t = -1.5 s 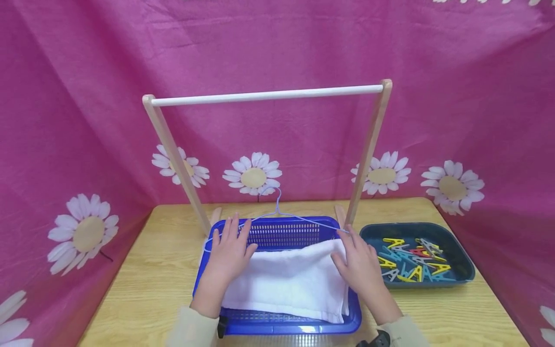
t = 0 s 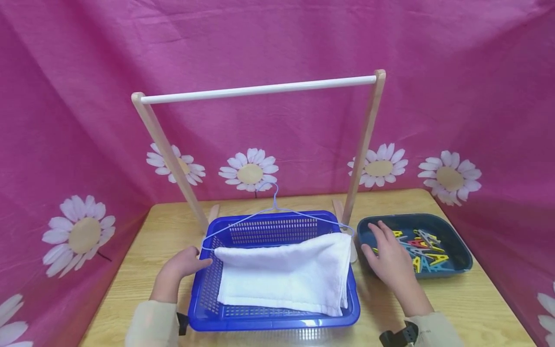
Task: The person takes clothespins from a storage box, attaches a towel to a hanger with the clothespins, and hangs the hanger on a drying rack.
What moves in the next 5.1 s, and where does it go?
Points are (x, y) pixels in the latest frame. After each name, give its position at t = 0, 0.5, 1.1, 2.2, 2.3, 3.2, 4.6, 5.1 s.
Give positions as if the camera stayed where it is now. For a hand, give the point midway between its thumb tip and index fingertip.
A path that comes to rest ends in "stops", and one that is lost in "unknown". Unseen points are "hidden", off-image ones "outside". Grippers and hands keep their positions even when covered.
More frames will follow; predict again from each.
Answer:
right hand: (366, 232) (377, 237) (388, 241) (381, 252) (381, 252) (377, 253) stops

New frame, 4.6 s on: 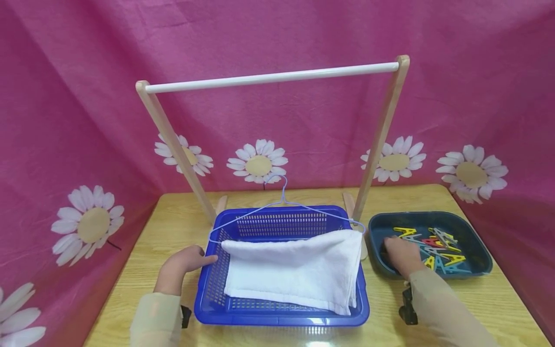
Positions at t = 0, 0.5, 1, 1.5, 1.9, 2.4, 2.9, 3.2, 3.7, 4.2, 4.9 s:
yellow clothespin: hidden hidden hidden hidden (384, 246) (387, 233) (390, 223) (385, 218) (377, 214) (376, 212) (371, 218)
left hand: (216, 254) (216, 254) (216, 254) (216, 254) (216, 254) (217, 254) (218, 254) (218, 253) (214, 247) (223, 220) (247, 212)
right hand: (385, 250) (387, 248) (385, 252) (385, 251) (384, 243) (384, 234) (386, 222) (382, 216) (374, 212) (373, 211) (368, 216)

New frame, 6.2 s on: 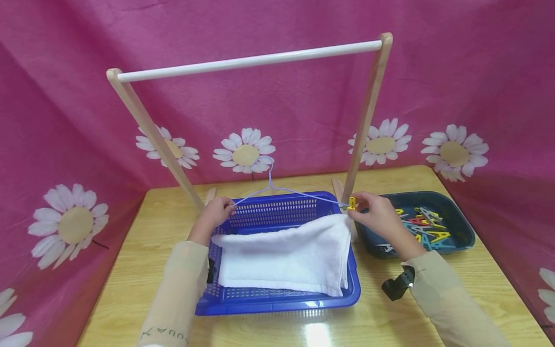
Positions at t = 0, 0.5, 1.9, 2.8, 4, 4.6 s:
light blue wire hanger: (271, 188) (270, 183) (275, 161) (284, 159) (277, 156) (271, 155)
white towel: (284, 255) (283, 255) (274, 227) (282, 223) (286, 226) (283, 230)
yellow clothespin: (352, 203) (349, 203) (367, 199) (381, 187) (386, 188) (381, 192)
left hand: (240, 205) (236, 205) (215, 179) (212, 177) (213, 180) (208, 179)
right hand: (349, 204) (346, 204) (368, 196) (385, 186) (386, 181) (401, 185)

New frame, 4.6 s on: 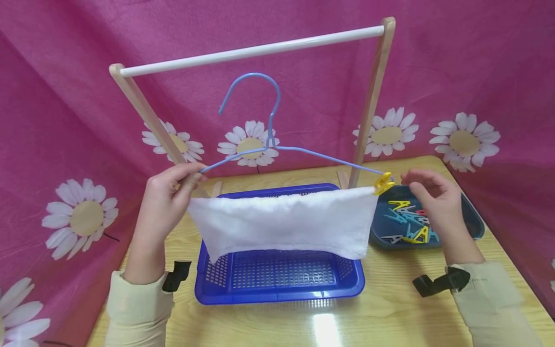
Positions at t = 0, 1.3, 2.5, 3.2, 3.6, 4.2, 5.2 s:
light blue wire hanger: (271, 147) (250, 141) (252, 145) (253, 145) (252, 148) (255, 146) (260, 143)
white towel: (284, 222) (280, 218) (277, 221) (276, 219) (273, 221) (275, 220) (279, 219)
yellow clothespin: (384, 183) (382, 171) (376, 177) (373, 175) (369, 179) (373, 178) (378, 176)
gray clothespin: (393, 239) (393, 239) (393, 239) hidden hidden (384, 227) (399, 181)
left hand: (210, 172) (193, 171) (193, 172) (194, 173) (193, 173) (196, 172) (201, 168)
right hand: (405, 176) (408, 201) (388, 233) unknown

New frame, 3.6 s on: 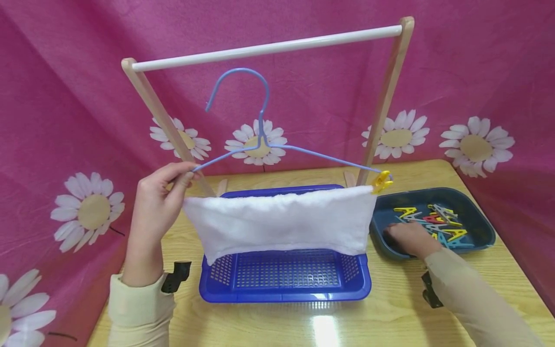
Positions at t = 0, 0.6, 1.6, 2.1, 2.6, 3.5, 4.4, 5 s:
light blue wire hanger: (263, 147) (265, 145) (270, 142) (272, 141) (270, 140) (277, 140) (278, 140) (282, 140)
white towel: (282, 222) (284, 220) (288, 219) (287, 216) (285, 216) (289, 217) (292, 218) (293, 219)
yellow clothespin: (382, 181) (385, 180) (391, 179) (388, 176) (385, 174) (396, 170) (397, 174) (399, 179)
gray clothespin: hidden (393, 231) (413, 185) (411, 185) (408, 187) (386, 193) (344, 194) (323, 192)
left hand: (203, 171) (205, 169) (210, 166) (212, 166) (211, 165) (215, 164) (217, 164) (220, 165)

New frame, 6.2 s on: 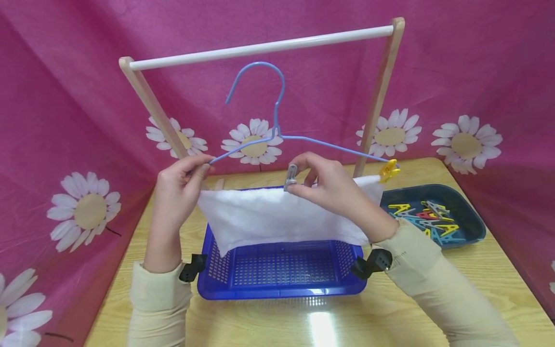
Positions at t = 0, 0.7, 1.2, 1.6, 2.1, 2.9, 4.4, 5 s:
light blue wire hanger: (277, 137) (275, 135) (280, 135) (284, 135) (289, 136) (292, 137) (296, 138) (297, 140)
white towel: (290, 215) (289, 215) (290, 217) (291, 221) (294, 225) (294, 228) (289, 236) (288, 236)
yellow clothespin: (389, 171) (388, 169) (394, 171) (397, 172) (403, 175) (408, 177) stops
gray clothespin: (290, 177) (280, 176) (264, 178) (253, 179) (247, 178) (238, 179) (220, 180) (219, 183)
left hand: (217, 163) (217, 161) (220, 160) (222, 160) (227, 161) (230, 161) stops
right hand: (293, 180) (282, 178) (267, 178) (257, 181) (250, 178) (242, 181) (226, 183) (226, 184)

